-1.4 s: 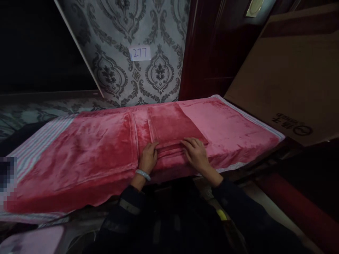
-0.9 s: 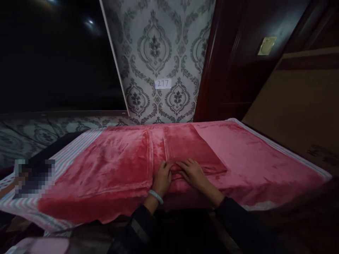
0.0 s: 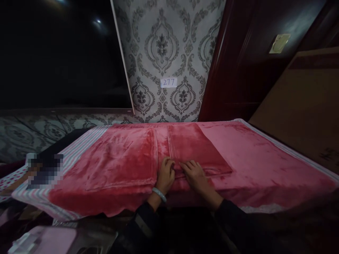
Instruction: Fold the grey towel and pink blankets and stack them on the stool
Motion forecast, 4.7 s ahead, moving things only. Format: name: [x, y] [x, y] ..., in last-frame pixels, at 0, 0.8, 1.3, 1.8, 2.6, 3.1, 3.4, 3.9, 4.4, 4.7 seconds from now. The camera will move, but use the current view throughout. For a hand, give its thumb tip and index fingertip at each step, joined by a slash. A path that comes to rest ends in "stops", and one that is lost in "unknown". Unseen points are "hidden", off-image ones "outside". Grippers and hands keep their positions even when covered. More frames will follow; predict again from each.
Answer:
left hand: [170, 170]/[176, 165] [175, 170]/[180, 169] [171, 147]/[173, 147] [171, 125]/[169, 124] [182, 136]/[179, 130] [184, 139]/[179, 134] [188, 145]/[183, 139] [187, 153]/[183, 142] [186, 151]/[183, 142] [182, 131]/[177, 126]
right hand: [185, 168]/[178, 164] [182, 168]/[176, 166] [175, 169]/[170, 160] [175, 171]/[169, 161] [175, 170]/[169, 160] [175, 168]/[169, 160] [178, 171]/[173, 163] [197, 151]/[197, 143] [204, 140]/[201, 136] [200, 127]/[198, 125]

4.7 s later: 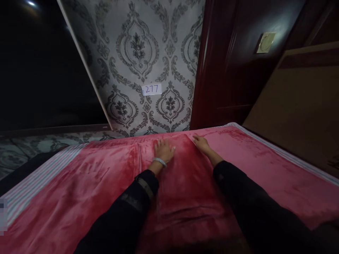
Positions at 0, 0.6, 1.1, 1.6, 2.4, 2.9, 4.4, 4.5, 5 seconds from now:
folded pink fleece blanket: [150, 174] [149, 168] [149, 168] [149, 174] [149, 174] [149, 174] [147, 182] stops
right hand: [194, 140]/[191, 136] [183, 134]/[183, 138] [183, 137]/[186, 138] [180, 147]/[182, 140] [180, 146]/[181, 140] [190, 176]/[186, 164] [167, 171]/[163, 163] unknown

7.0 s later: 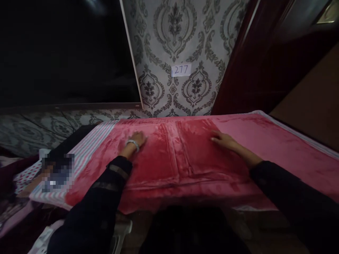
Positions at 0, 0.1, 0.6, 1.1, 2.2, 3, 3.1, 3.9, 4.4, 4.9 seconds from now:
folded pink fleece blanket: [175, 148] [175, 148] [180, 150] [183, 148] [144, 155] [201, 156] [204, 156] [200, 145] [193, 150] [195, 150]
left hand: [148, 136]/[145, 133] [174, 149]/[173, 140] [203, 189]/[201, 171] [182, 162]/[184, 155] [124, 151]/[121, 152] [180, 182]/[179, 178] [164, 165]/[162, 164] [166, 139]/[161, 135] [151, 159]/[149, 157] [158, 158]/[152, 157]
right hand: [209, 138]/[209, 131] [226, 144]/[227, 137] unknown

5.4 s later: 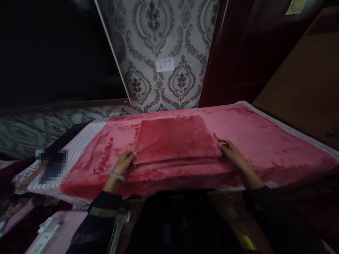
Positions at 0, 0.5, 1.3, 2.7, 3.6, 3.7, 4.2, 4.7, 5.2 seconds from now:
left hand: [137, 149]/[135, 152] [156, 118]/[153, 112] [156, 127]/[149, 124] [160, 168]/[161, 154] [180, 170]/[179, 155] [180, 172]/[179, 156] [170, 176]/[175, 169] [154, 153]/[149, 143] [147, 168]/[146, 157]
right hand: [216, 143]/[217, 139] [187, 113]/[189, 108] [185, 123]/[187, 120] [188, 164]/[183, 152] [170, 139]/[167, 132] [169, 138]/[167, 131] [173, 168]/[165, 158] [193, 146]/[191, 136] [197, 155]/[191, 146]

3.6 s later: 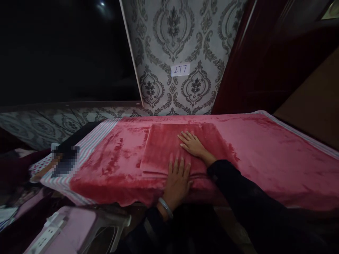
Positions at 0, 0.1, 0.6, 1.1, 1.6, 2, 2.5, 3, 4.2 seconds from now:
left hand: [191, 181]/[190, 164] [190, 182]/[190, 165] [181, 187]/[186, 179] [163, 158]/[158, 147] [155, 173]/[155, 161] [149, 182]/[154, 169] [158, 128]/[162, 127] [156, 129]/[159, 129] [182, 130]/[186, 128]
right hand: [180, 144]/[177, 137] [180, 144]/[177, 136] [182, 177]/[175, 165] [205, 155]/[203, 144] [211, 166]/[204, 155] [158, 135]/[157, 127] [154, 143]/[151, 135] [152, 153]/[148, 143] [179, 162]/[171, 152]

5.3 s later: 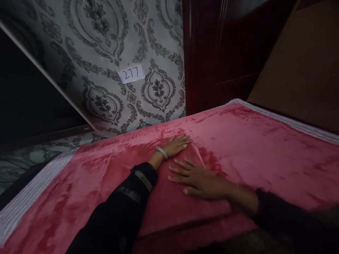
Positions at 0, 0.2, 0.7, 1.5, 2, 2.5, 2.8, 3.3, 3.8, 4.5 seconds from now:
left hand: [186, 145]/[192, 141] [186, 145]/[192, 141] [172, 139]/[177, 134] [165, 153]/[171, 147] [142, 152]/[148, 145] [140, 159]/[147, 151] [139, 158]/[145, 149] [126, 165]/[133, 156] [126, 165]/[132, 157] [127, 205]/[131, 186]
right hand: [181, 194]/[167, 178] [193, 225]/[174, 201] [176, 210]/[161, 188] [167, 253]/[148, 225] [139, 204]/[129, 188] [136, 246]/[121, 225] outside [111, 221]/[105, 204] outside [189, 197]/[184, 177]

